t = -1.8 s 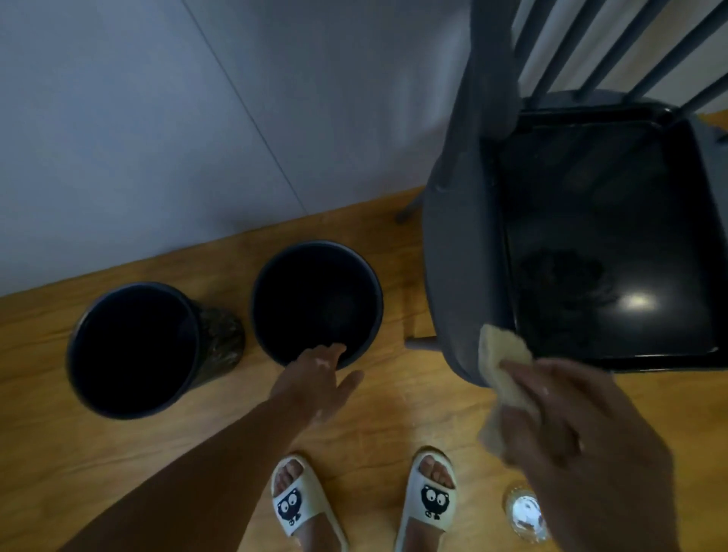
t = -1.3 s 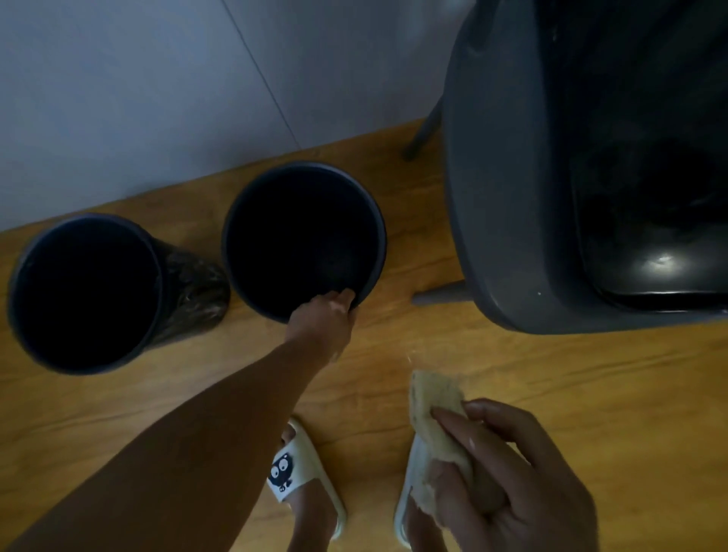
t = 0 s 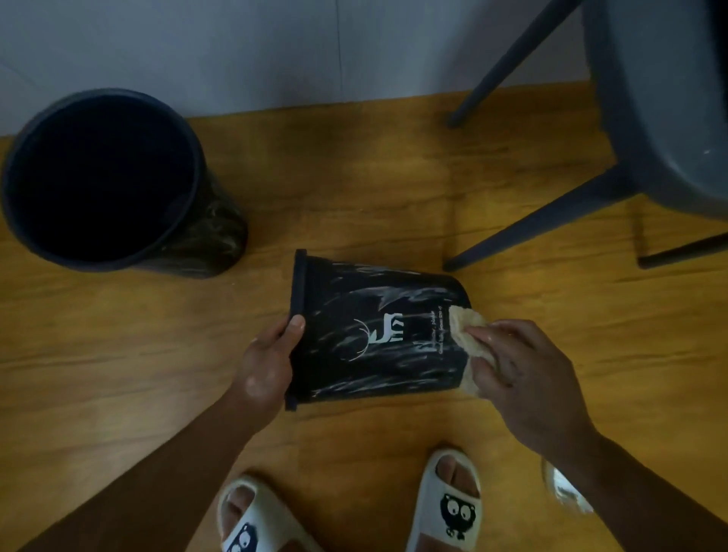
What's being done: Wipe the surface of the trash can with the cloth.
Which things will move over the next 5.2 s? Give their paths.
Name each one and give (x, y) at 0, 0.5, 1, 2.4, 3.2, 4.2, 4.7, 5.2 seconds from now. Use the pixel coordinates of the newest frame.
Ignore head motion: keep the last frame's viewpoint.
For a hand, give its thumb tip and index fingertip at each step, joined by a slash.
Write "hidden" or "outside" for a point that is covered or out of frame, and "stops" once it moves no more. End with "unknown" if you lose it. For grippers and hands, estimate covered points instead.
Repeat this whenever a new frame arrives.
black trash can with white deer print: (378, 331) (368, 336) (370, 352) (371, 376) (371, 374) (375, 372) (376, 369) (382, 366)
beige cloth: (470, 345) (444, 329) (435, 340) (431, 375) (392, 374) (406, 336) (388, 342) (329, 379)
left hand: (300, 316)/(318, 320) (292, 303)/(315, 312) (291, 322)/(315, 333) (287, 369)/(301, 370) (286, 368)/(304, 378) (287, 363)/(298, 351) (290, 360)/(280, 323) (294, 362)/(282, 324)
right hand: (477, 359)/(467, 333) (449, 340)/(438, 321) (436, 350)/(421, 319) (427, 391)/(418, 359) (391, 391)/(381, 361) (401, 332)/(395, 308) (383, 348)/(373, 313) (342, 399)/(316, 369)

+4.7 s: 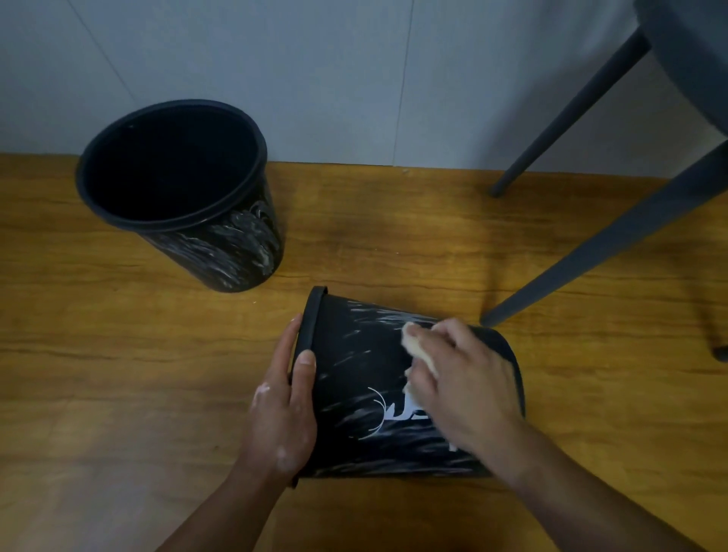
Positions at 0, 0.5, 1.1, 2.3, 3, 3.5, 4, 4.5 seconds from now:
black trash can with white deer print: (400, 392) (408, 390) (407, 388) (416, 399) (418, 400) (420, 400) (419, 404) (418, 406)
beige cloth: (420, 357) (343, 386) (358, 349) (463, 365) (416, 367) (418, 375) (386, 378) (384, 381)
left hand: (303, 346)/(300, 306) (307, 349)/(303, 310) (303, 346)/(303, 311) (314, 349)/(314, 315) (313, 339)/(315, 306) (317, 337)/(316, 304) (314, 345)/(316, 315) (316, 343)/(320, 313)
right hand: (415, 359)/(405, 325) (354, 415)/(330, 373) (359, 365)/(344, 329) (452, 369)/(439, 336) (393, 392)/(384, 338) (419, 372)/(422, 338) (367, 394)/(372, 339) (354, 406)/(357, 344)

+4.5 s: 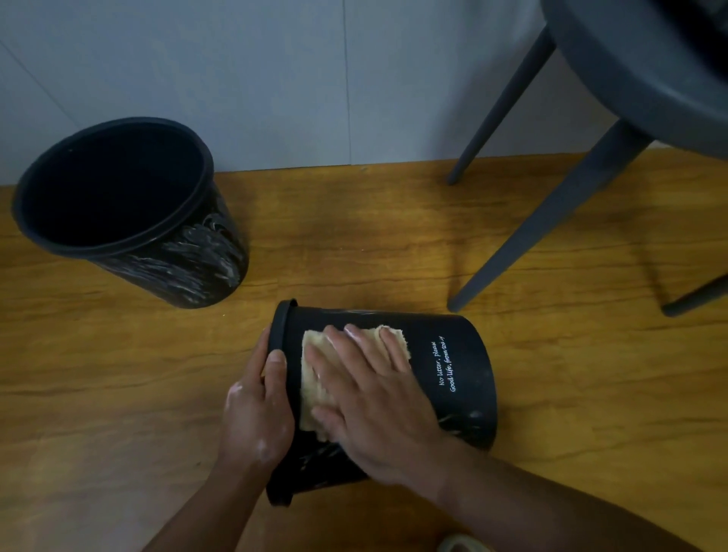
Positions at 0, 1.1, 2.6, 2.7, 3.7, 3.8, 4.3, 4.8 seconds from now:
black trash can with white deer print: (381, 395) (380, 367) (381, 375) (380, 374) (380, 373) (380, 371) (377, 367) (377, 375)
beige cloth: (347, 376) (411, 331) (414, 330) (410, 325) (331, 378) (361, 360) (414, 317) (334, 365)
left hand: (275, 347)/(278, 317) (277, 353)/(270, 313) (272, 337)/(268, 306) (273, 335)/(268, 303) (271, 327)/(272, 296) (272, 324)/(271, 296) (276, 361)/(270, 328) (268, 342)/(271, 313)
right hand: (319, 403)/(318, 343) (388, 339)/(385, 297) (393, 334)/(393, 295) (384, 324)/(382, 289) (316, 425)/(301, 364) (334, 390)/(329, 334) (394, 317)/(393, 288) (315, 401)/(312, 339)

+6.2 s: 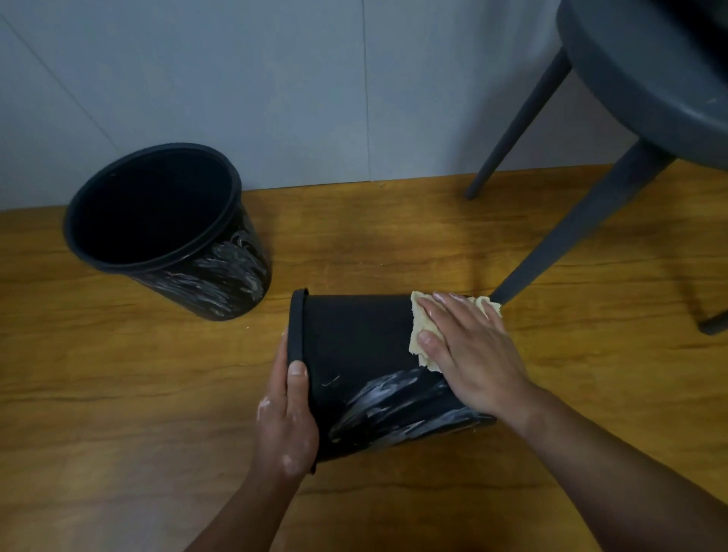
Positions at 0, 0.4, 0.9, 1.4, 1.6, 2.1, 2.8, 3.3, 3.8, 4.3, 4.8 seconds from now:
black trash can with white deer print: (394, 371) (404, 386) (398, 386) (401, 392) (400, 389) (397, 396) (397, 386) (393, 386) (396, 385) stops
beige cloth: (446, 330) (351, 354) (441, 353) (383, 377) (466, 362) (466, 365) (355, 354) (435, 357) (350, 380) (445, 363) (426, 378)
left hand: (291, 356)/(286, 321) (297, 364)/(296, 331) (297, 355)/(296, 326) (298, 357)/(298, 327) (298, 348)/(297, 321) (293, 337)/(304, 315) (294, 352)/(290, 318) (294, 351)/(288, 319) (292, 346)/(292, 316) (297, 349)/(292, 318) (300, 337)/(302, 308)
right hand: (428, 330)/(422, 296) (318, 374)/(320, 328) (419, 370)/(417, 325) (360, 404)/(360, 344) (447, 380)/(445, 332) (445, 374)/(442, 332) (324, 375)/(326, 326) (414, 374)/(413, 325) (335, 422)/(323, 361) (414, 381)/(417, 333) (399, 403)/(401, 349)

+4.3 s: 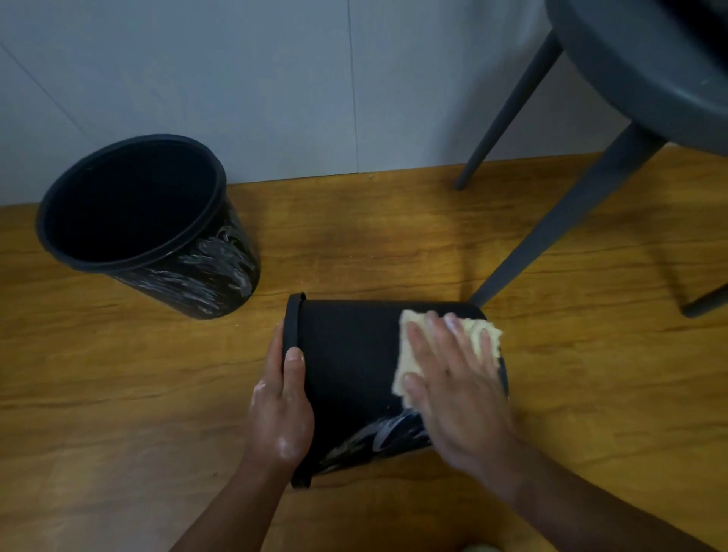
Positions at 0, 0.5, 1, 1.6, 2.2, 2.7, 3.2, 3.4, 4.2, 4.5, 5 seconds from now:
black trash can with white deer print: (391, 380) (395, 378) (388, 365) (382, 376) (381, 378) (385, 378) (389, 380) (388, 380) (392, 383) stops
beige cloth: (440, 354) (422, 370) (447, 320) (425, 337) (453, 339) (378, 375) (384, 334) (337, 363) (393, 332) (338, 364) (405, 330)
left hand: (290, 345)/(283, 313) (292, 332)/(293, 302) (293, 353)/(284, 315) (285, 344)/(277, 315) (286, 340)/(283, 311) (284, 340)/(291, 315) (284, 343)/(283, 315) (281, 346)/(282, 320) (284, 358)/(280, 325) (283, 354)/(284, 321) (287, 347)/(284, 321)
right hand: (409, 373)/(411, 325) (395, 396)/(395, 341) (426, 319)/(422, 286) (402, 345)/(403, 303) (438, 342)/(440, 302) (354, 406)/(352, 349) (358, 343)/(358, 305) (312, 403)/(308, 350) (369, 335)/(363, 300) (312, 405)/(303, 354) (376, 329)/(376, 297)

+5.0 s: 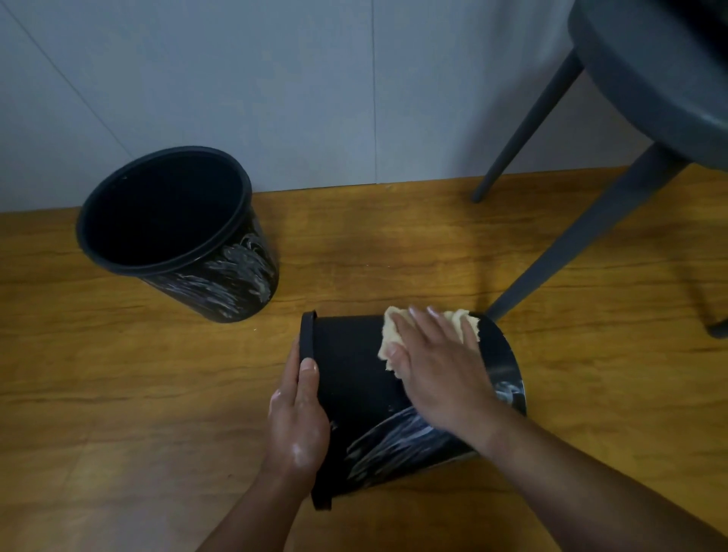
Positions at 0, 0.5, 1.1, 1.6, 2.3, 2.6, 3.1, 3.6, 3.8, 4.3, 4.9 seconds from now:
black trash can with white deer print: (411, 396) (411, 395) (409, 398) (409, 399) (408, 394) (404, 379) (404, 391) (404, 401) (404, 401) (405, 403) (408, 407)
beige cloth: (422, 340) (357, 374) (358, 376) (460, 355) (479, 352) (471, 335) (477, 362) (474, 372) (455, 392) (456, 370) (470, 381)
left hand: (307, 353)/(304, 327) (308, 351)/(311, 324) (306, 353)/(308, 327) (307, 352)/(304, 323) (308, 337)/(308, 314) (306, 365)/(298, 331) (306, 349)/(300, 319) (305, 358)/(307, 327) stops
right hand: (394, 338)/(393, 307) (328, 414)/(331, 355) (330, 419)/(325, 358) (431, 365)/(433, 326) (462, 359)/(462, 317) (453, 332)/(454, 303) (468, 337)/(453, 315) (446, 373)/(457, 334) (450, 368)/(449, 332) (464, 351)/(474, 319) (451, 387)/(441, 341)

